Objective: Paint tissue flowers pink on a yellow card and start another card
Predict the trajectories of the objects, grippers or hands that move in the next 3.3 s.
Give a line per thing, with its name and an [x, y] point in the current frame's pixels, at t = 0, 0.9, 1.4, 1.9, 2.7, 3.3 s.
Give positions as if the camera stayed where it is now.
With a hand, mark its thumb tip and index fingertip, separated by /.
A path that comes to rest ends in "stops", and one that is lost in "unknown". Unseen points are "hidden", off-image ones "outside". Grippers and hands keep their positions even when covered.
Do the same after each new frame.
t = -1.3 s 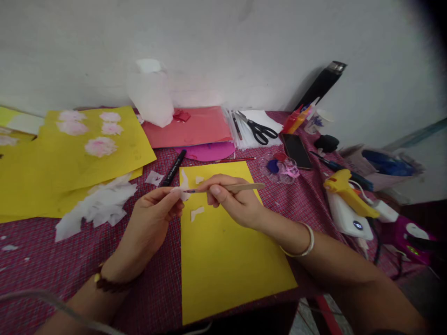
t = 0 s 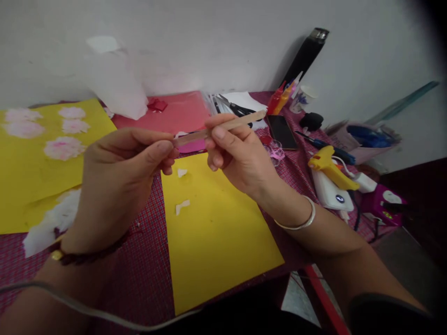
flat wooden stick: [220, 128] [203, 151] [198, 157] [199, 153] [201, 163] [206, 158]
small white tissue piece: [175, 140] [185, 169] [185, 171] [185, 172] [181, 173] [181, 173]
left hand: [175, 144]/[177, 142] [181, 171]/[178, 174] [181, 170]/[180, 175] [181, 165]/[179, 174] [166, 221]/[171, 219] [134, 174]/[126, 177]
right hand: [207, 121]/[206, 124] [196, 149]/[199, 154] [190, 156]/[191, 162] [196, 144]/[197, 153] [196, 156]/[198, 164] [199, 151]/[199, 161]

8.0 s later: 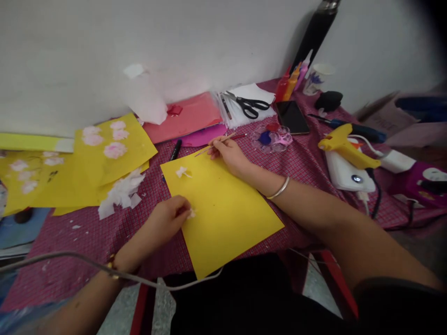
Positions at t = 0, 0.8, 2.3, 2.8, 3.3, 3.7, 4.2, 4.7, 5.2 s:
flat wooden stick: [215, 144] [204, 164] [204, 164] [204, 164] [203, 154] [187, 157] [196, 157] [197, 151] [201, 151]
left hand: [191, 208]/[189, 212] [211, 131]/[209, 113] [137, 204]/[131, 194] unknown
right hand: [212, 142]/[209, 145] [220, 111]/[219, 117] [77, 184]/[92, 182] [215, 149]/[210, 150] [203, 158]/[202, 160] [183, 150]/[185, 156] [191, 152]/[193, 156] [197, 145]/[194, 150] [200, 145]/[198, 150]

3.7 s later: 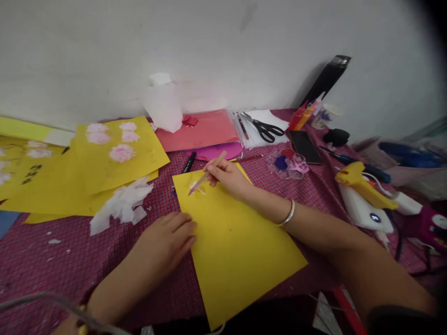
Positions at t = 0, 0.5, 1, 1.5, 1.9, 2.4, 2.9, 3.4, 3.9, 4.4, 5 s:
flat wooden stick: [207, 173] [215, 174] [216, 167] [219, 168] [213, 170] [222, 168] [211, 183] [199, 171] [202, 172] [212, 188] [188, 169]
left hand: [191, 234]/[195, 232] [201, 225]/[205, 220] [200, 225]/[206, 220] [199, 225]/[206, 220] [199, 225]/[206, 220] [199, 225]/[206, 219] [199, 225]/[206, 221] [198, 226]/[206, 223] stops
right hand: [205, 165]/[205, 171] [211, 167]/[212, 172] [216, 161]/[213, 166] [218, 160]/[217, 166] [211, 164]/[210, 169] [220, 159]/[220, 165] [211, 185]/[214, 185] [200, 175]/[204, 178] [199, 178]/[205, 179] [210, 190]/[215, 192] [193, 172]/[194, 175]

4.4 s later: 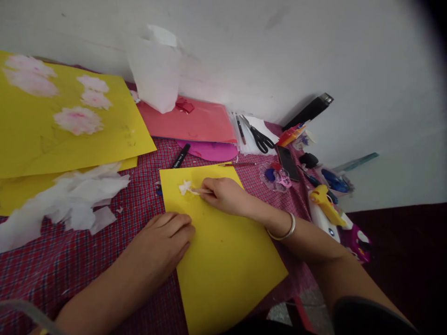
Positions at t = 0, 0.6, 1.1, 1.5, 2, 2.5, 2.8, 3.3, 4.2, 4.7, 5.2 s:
flat wooden stick: [204, 191] [179, 164] [238, 151] [222, 181] [234, 176] [233, 186] [233, 185] [240, 176] [221, 166] [213, 171] [212, 172]
small white tissue piece: [103, 219] [103, 219] [103, 219] [105, 217] [144, 185] [178, 185] [178, 186] [189, 176] [195, 181] [190, 184] [187, 182]
left hand: [185, 238]/[193, 237] [184, 238]/[194, 235] [183, 249]/[191, 245] [89, 241]/[99, 223] [146, 188]/[136, 190] [189, 189]/[183, 184] [178, 181]/[182, 184] [200, 185]/[195, 182] [171, 175]/[170, 176] [175, 181]/[175, 179] [178, 182]/[177, 179]
right hand: [203, 193]/[207, 195] [185, 169]/[185, 173] [239, 130]/[227, 148] [225, 161]/[216, 177] [232, 169]/[228, 175] [227, 187]/[217, 188] [228, 185]/[218, 186] [248, 169]/[226, 174] [213, 161]/[215, 170] [205, 167]/[206, 175] [204, 169]/[202, 178]

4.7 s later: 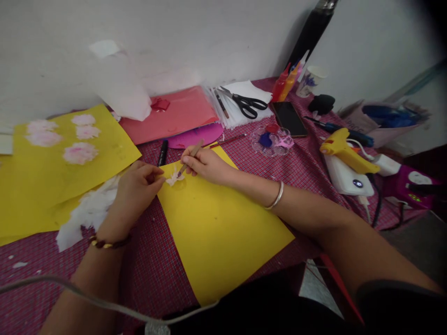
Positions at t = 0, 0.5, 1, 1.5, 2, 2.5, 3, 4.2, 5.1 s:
flat wooden stick: [190, 158] [187, 160] [193, 159] [192, 157] [206, 152] [219, 148] [224, 155] [218, 163] [229, 142]
small white tissue piece: hidden hidden hidden hidden hidden hidden hidden [182, 176] [201, 153]
left hand: [163, 178]/[164, 176] [165, 177]/[165, 176] [165, 178]/[165, 177] [164, 178]/[165, 176] [156, 190]/[152, 193] [180, 196]/[187, 194] [97, 217]/[121, 207] [184, 176]/[178, 175] [194, 164]/[197, 160]
right hand: [180, 158]/[185, 164] [176, 160]/[180, 168] [182, 158]/[184, 166] [182, 153]/[184, 162] [201, 145]/[198, 155] [210, 137]/[210, 150] [222, 150]/[217, 156] [207, 164]/[203, 168] [224, 125]/[214, 147]

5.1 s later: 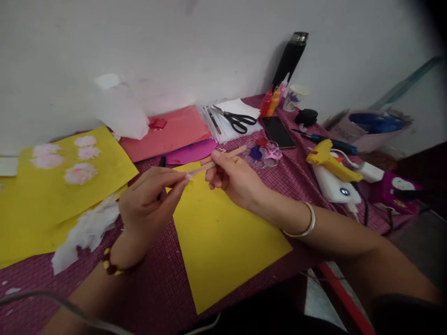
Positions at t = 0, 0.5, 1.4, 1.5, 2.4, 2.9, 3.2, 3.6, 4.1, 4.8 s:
flat wooden stick: [217, 161] [208, 156] [217, 152] [216, 151] [203, 159] [207, 154] [206, 160] [208, 158] [214, 157] [214, 158]
small white tissue piece: [189, 176] [187, 171] [197, 168] [197, 167] [187, 176] stops
left hand: [186, 183]/[188, 179] [177, 186]/[179, 176] [191, 178]/[190, 174] [191, 178]/[188, 179] [186, 173]/[181, 180] [160, 173]/[159, 179] [114, 207]/[117, 209] [180, 212]/[182, 198] [159, 243]/[167, 237] [101, 216]/[103, 222]
right hand: [212, 147]/[204, 166] [202, 147]/[200, 157] [212, 146]/[209, 154] [211, 146]/[209, 153] [194, 157]/[195, 166] [199, 153]/[199, 163] [199, 158]/[199, 164] [202, 158]/[201, 162] [208, 152]/[208, 159] [206, 155]/[207, 161]

